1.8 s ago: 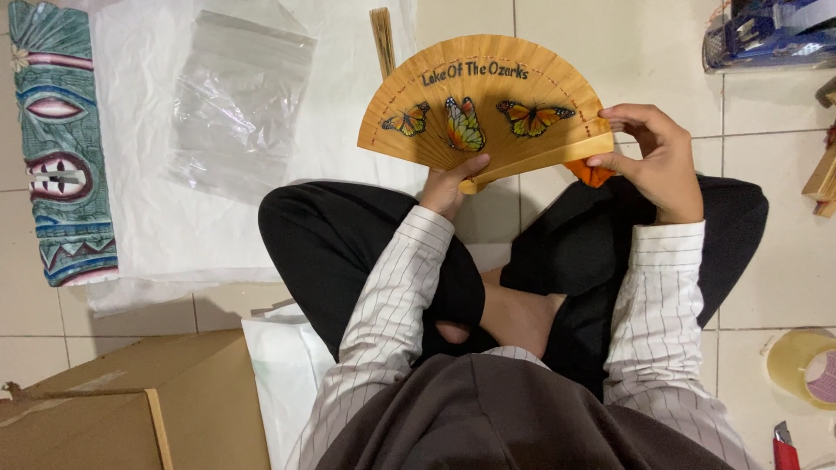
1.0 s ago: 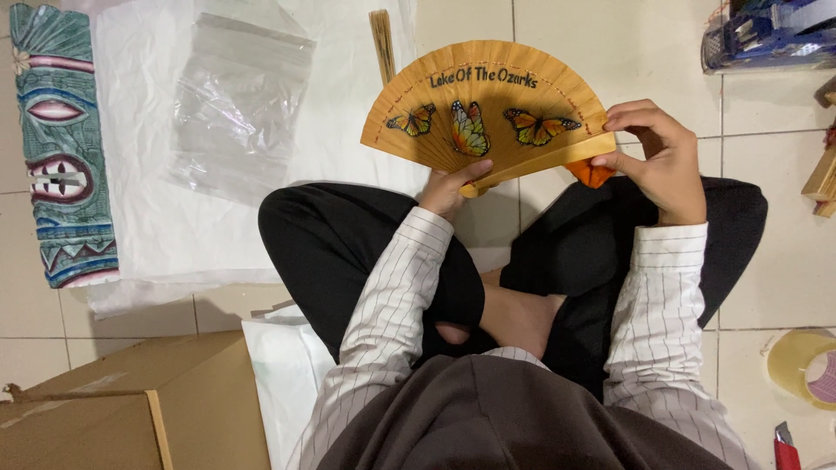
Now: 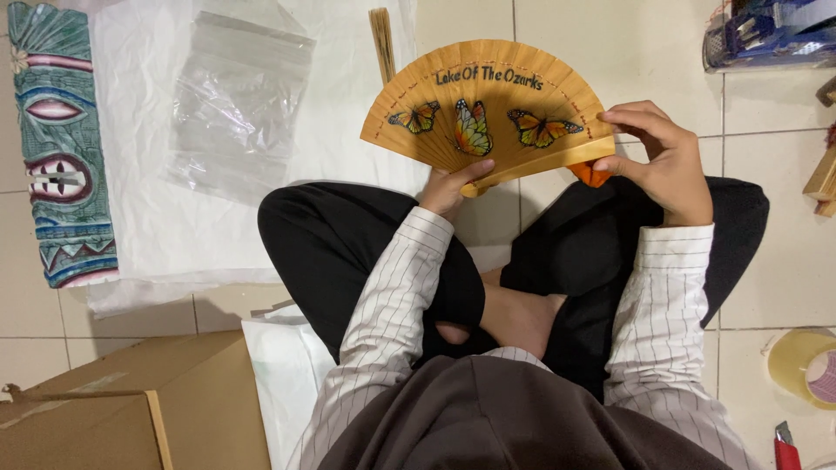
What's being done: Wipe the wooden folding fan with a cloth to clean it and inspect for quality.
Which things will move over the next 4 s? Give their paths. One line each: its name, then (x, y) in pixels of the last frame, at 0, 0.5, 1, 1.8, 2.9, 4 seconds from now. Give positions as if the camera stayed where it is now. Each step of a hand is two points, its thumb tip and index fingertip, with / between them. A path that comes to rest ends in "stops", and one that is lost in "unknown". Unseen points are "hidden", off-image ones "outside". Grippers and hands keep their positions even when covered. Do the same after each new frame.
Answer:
right hand: (597, 167)/(604, 115) (601, 151)/(610, 113) (587, 140)/(615, 119) (584, 120)/(598, 106) (589, 162)/(600, 108) (593, 165)/(608, 136)

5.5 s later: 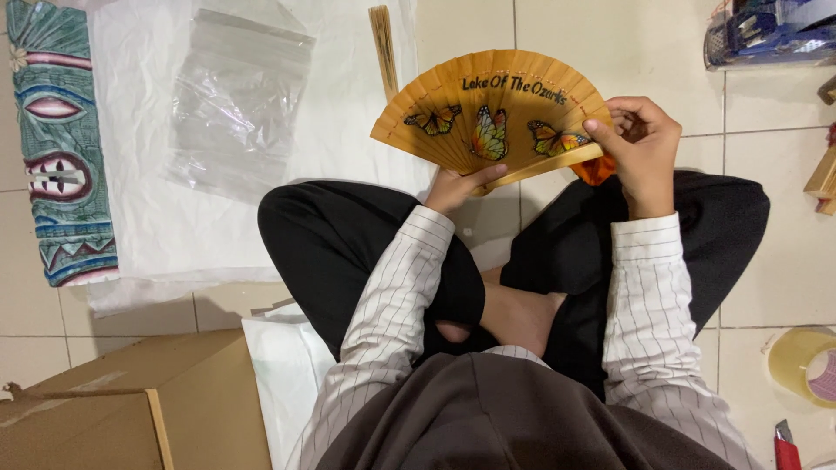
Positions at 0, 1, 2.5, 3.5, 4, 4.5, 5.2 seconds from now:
right hand: (586, 122)/(602, 107) (606, 106)/(604, 101) (600, 167)/(608, 126) (599, 166)/(606, 130) (601, 164)/(616, 126) (601, 166)/(609, 138) (583, 135)/(609, 97)

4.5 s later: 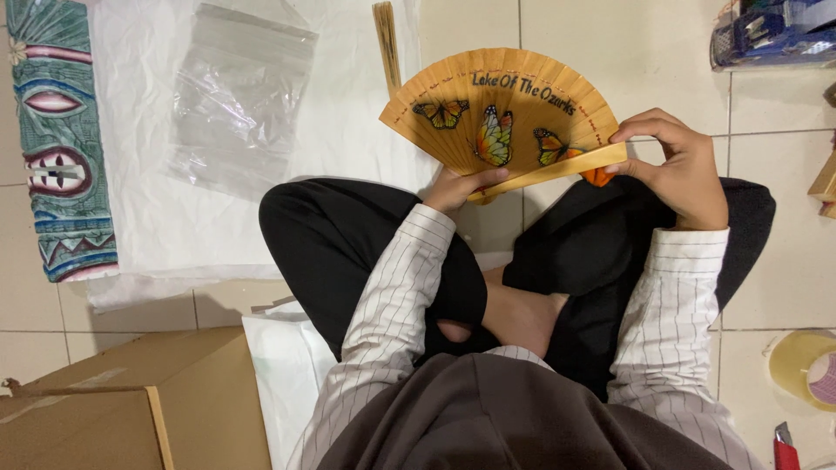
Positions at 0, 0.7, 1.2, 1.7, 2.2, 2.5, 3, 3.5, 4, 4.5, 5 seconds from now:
wooden butterfly folding fan: (499, 119) (497, 118) (497, 118) (500, 119) (494, 114) (499, 120) (502, 124) (502, 125) (493, 116) (493, 112) (449, 96)
orange cloth: (597, 178) (597, 178) (597, 178) (597, 178) (597, 178) (597, 178) (597, 178) (597, 178) (597, 178) (597, 178) (572, 129)
left hand: (506, 174)/(497, 146) (508, 170)/(496, 147) (508, 169)/(497, 144) (510, 170)/(499, 148) (500, 165)/(493, 139) (505, 174)/(500, 146) (507, 182)/(505, 160) (507, 178)/(505, 156) (505, 164)/(491, 142) (504, 161)/(496, 140) (484, 136)/(457, 117)
right hand: (606, 166)/(614, 137) (587, 135)/(614, 97) (593, 122)/(615, 92) (595, 115)/(613, 98) (593, 157)/(612, 105) (601, 172)/(615, 116) (604, 171)/(624, 129) (602, 165)/(624, 119) (608, 108)/(610, 96) (575, 113)/(601, 85) (568, 157)/(567, 124)

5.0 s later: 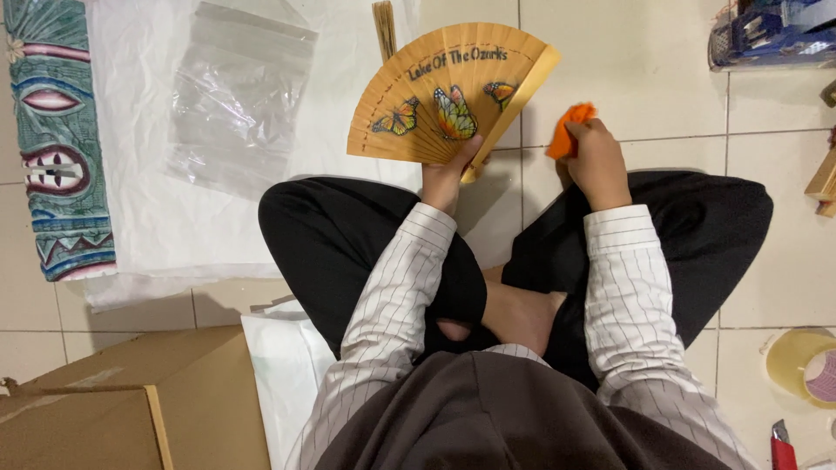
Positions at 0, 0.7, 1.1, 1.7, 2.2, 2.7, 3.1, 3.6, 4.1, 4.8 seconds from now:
wooden butterfly folding fan: (448, 97) (456, 104) (462, 107) (467, 104) (482, 108) (458, 100) (472, 106) (495, 121) (500, 140) (510, 135)
orange cloth: (571, 129) (559, 96) (556, 93) (613, 106) (613, 106) (568, 130) (561, 118) (612, 109) (615, 112) (620, 107)
left hand: (483, 136)/(456, 117) (473, 141)/(455, 122) (480, 145)/(474, 143) (483, 147)/(472, 130) (495, 155)/(481, 134) (483, 141)/(462, 125) (490, 148)/(480, 135) (508, 164)/(496, 139) (504, 158)/(491, 139) (508, 161)/(510, 152)
right hand: (566, 157)/(565, 124) (576, 137)/(550, 95) (578, 130)/(551, 95) (515, 145)/(578, 59) (590, 91)/(588, 80) (566, 132)/(575, 113) (548, 119)/(578, 100) (606, 93)/(628, 97) (607, 85)/(593, 84) (618, 75)/(605, 77)

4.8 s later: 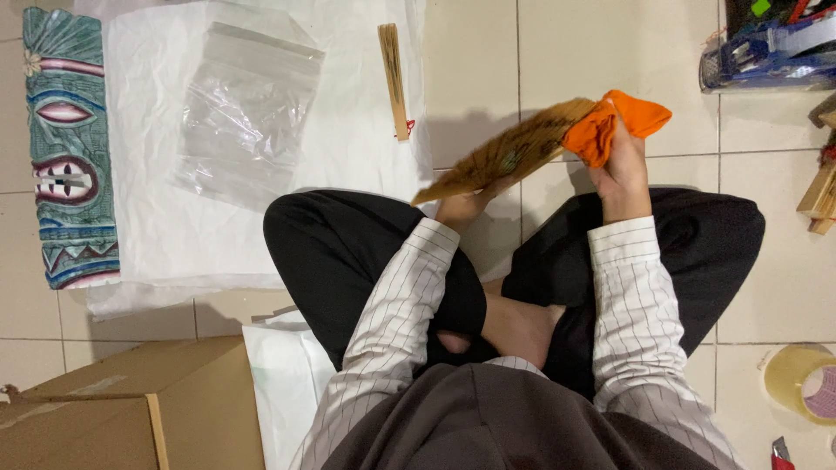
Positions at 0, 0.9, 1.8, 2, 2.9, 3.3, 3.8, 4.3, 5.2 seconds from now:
wooden butterfly folding fan: (509, 150) (475, 130) (486, 128) (482, 125) (488, 133) (493, 135) (499, 120) (494, 119) (486, 106)
orange cloth: (614, 124) (572, 134) (615, 123) stops
left hand: (507, 174)/(509, 166) (485, 163)/(477, 150) (502, 177)/(483, 148) (496, 171)/(480, 151) (481, 160)/(475, 143) (480, 156)/(477, 146) (450, 144)/(455, 134) (446, 144)/(450, 138) (472, 156)/(442, 123)
right hand: (612, 95)/(601, 97) (571, 108)/(590, 113) (572, 110)/(580, 97) (569, 112)/(577, 97) (585, 165)/(592, 132) (582, 175)/(589, 146) (586, 160)/(596, 133) (582, 158)/(592, 132) (585, 156)/(605, 98)

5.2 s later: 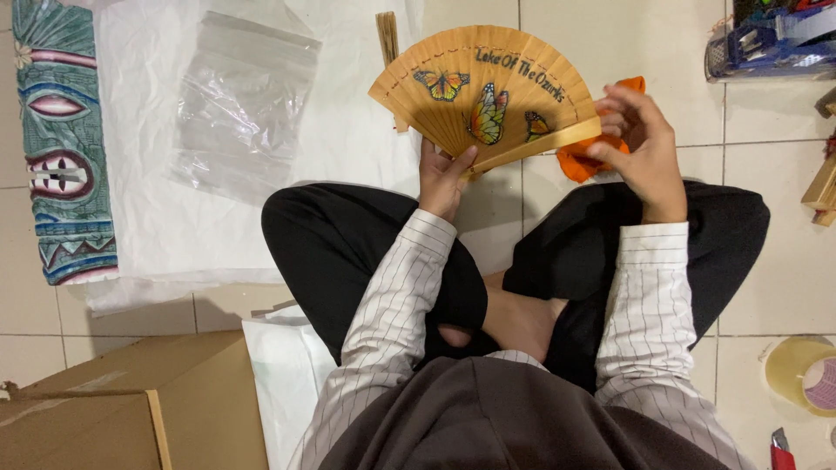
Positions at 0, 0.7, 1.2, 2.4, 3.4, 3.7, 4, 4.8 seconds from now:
wooden butterfly folding fan: (486, 97) (501, 105) (500, 108) (461, 95) (485, 109) (488, 112) (506, 122) (507, 124)
orange cloth: (597, 146) (597, 146) (597, 146) (580, 95) (635, 80) (537, 107) (616, 76) (643, 79)
left hand: (472, 149)/(441, 114) (481, 153)/(456, 120) (484, 154)/(461, 121) (459, 141)/(428, 121) (472, 150)/(452, 126) (482, 156)/(464, 130) (490, 160)/(474, 134) (492, 162)/(478, 139)
right hand: (586, 148)/(608, 89) (573, 137)/(595, 106) (580, 127)/(595, 112) (593, 136)/(566, 121) (631, 133)/(616, 87) (550, 140)/(530, 126) (612, 125)/(603, 84) (623, 132)/(617, 83)

